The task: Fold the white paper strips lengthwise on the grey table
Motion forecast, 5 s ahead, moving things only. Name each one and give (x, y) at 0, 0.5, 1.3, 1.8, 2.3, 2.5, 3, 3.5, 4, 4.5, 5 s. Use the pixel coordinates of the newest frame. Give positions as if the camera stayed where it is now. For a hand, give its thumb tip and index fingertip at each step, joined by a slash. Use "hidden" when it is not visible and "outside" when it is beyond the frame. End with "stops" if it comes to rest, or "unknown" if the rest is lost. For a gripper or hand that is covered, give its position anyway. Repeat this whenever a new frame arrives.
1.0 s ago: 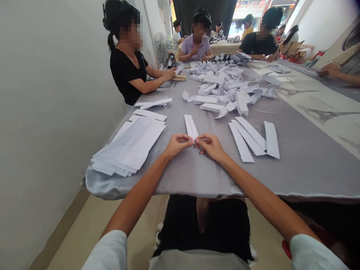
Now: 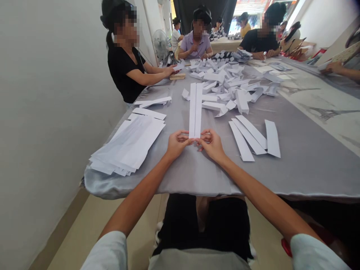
left hand: (196, 140)/(190, 135) (196, 140)/(190, 139) (196, 140)/(191, 140) (196, 141)/(186, 135) (195, 141)/(185, 136) (196, 142)/(185, 136) (197, 142)/(193, 141) (197, 142)/(190, 142) (196, 143)/(191, 142) (196, 143)/(189, 143) (197, 142)/(193, 141)
right hand: (197, 139)/(202, 135) (196, 137)/(200, 138) (197, 136)/(200, 141) (197, 137)/(205, 138) (196, 137)/(198, 138) (196, 138)/(197, 142) (196, 138)/(197, 142) (195, 138)/(197, 145) (195, 139)/(195, 144) stops

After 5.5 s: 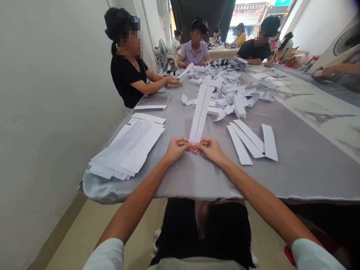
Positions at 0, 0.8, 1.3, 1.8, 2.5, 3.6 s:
folded white paper strip: (200, 115) (180, 121) stops
left hand: (194, 145)/(189, 144) (189, 137)/(181, 121) (165, 143)/(165, 132) (155, 145)/(135, 123) (144, 144)/(130, 126) (145, 144)/(140, 136)

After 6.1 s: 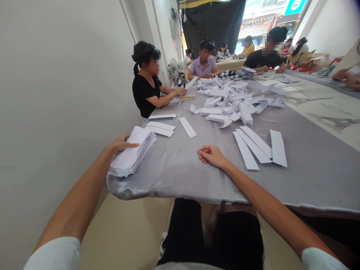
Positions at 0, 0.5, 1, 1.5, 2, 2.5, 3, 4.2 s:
long white paper sheet: hidden (128, 148) (134, 139) (168, 143) (195, 146) (201, 147) (204, 146) (203, 155)
right hand: (197, 153)/(198, 154) (197, 154)/(198, 154) (197, 151)/(198, 153) (198, 132)/(194, 145) (203, 134)/(199, 137) (204, 134)/(197, 137) (200, 136)/(197, 140) (199, 135)/(199, 146)

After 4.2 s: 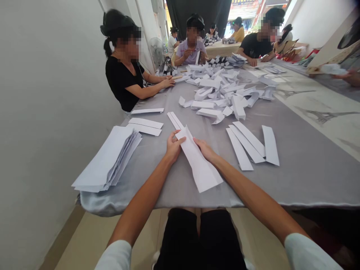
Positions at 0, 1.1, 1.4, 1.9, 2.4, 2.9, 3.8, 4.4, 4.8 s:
long white paper sheet: (196, 158) (194, 161) (191, 160) (193, 154) (191, 159) (189, 153) (186, 135) (185, 137) (189, 141)
left hand: (186, 138)/(180, 130) (188, 138)/(184, 131) (183, 140)/(181, 130) (189, 138)/(187, 134) (186, 141)/(184, 130) (183, 137)/(177, 131) (187, 139)/(180, 130) (185, 135)/(187, 140) (193, 142)/(195, 141)
right hand: (191, 137)/(191, 148) (183, 146)/(185, 143) (185, 146)/(187, 138) (191, 142)/(195, 133) (190, 143)/(191, 138) (187, 149)/(186, 140) (188, 145)/(190, 139) (189, 143)/(184, 138) (191, 140)/(194, 140)

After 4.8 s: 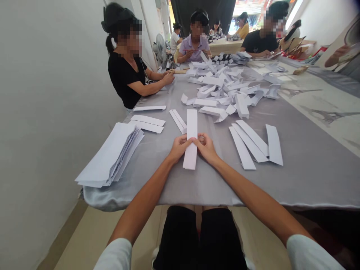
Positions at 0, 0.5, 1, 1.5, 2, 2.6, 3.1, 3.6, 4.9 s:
long white paper sheet: (191, 139) (196, 153) (196, 146) (183, 133) (177, 132) (181, 139) (183, 137) (185, 139) (185, 147)
left hand: (195, 139)/(197, 139) (202, 157)/(199, 158) (202, 148)/(202, 149) (188, 133)/(188, 134) (177, 126)/(179, 127) (187, 132)/(185, 130) (183, 130)/(171, 126) (184, 134)/(186, 133) (183, 133)/(176, 130)
right hand: (193, 138)/(196, 137) (205, 128)/(208, 139) (198, 134)/(203, 140) (189, 145)/(194, 141) (192, 141)/(193, 141) (189, 146)/(190, 141) (190, 143)/(192, 138) (194, 138)/(189, 140) (189, 147)/(186, 140)

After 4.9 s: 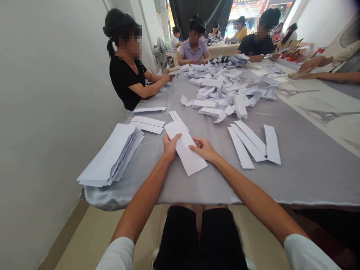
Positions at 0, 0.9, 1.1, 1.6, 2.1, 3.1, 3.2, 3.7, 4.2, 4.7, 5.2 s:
long white paper sheet: (184, 147) (182, 146) (186, 150) (189, 155) (190, 150) (193, 153) (193, 153) (201, 145) (209, 141) (206, 142) (194, 153)
left hand: (182, 133)/(176, 130) (182, 132)/(177, 130) (189, 138)/(187, 135) (196, 152)/(196, 141) (197, 150)/(194, 132) (198, 151)/(199, 147) (199, 151)/(200, 146) (198, 152)/(200, 144) (196, 152)/(199, 149) (196, 152)/(199, 148) (197, 150)/(198, 153)
right hand: (188, 147)/(185, 140) (192, 139)/(190, 144) (190, 142)/(194, 141) (196, 135)/(201, 143) (204, 130)/(205, 133) (197, 134)/(200, 136) (198, 134)/(202, 138) (218, 122)/(218, 131) (231, 119)/(229, 128) (225, 121)/(226, 129) (204, 131)/(209, 135)

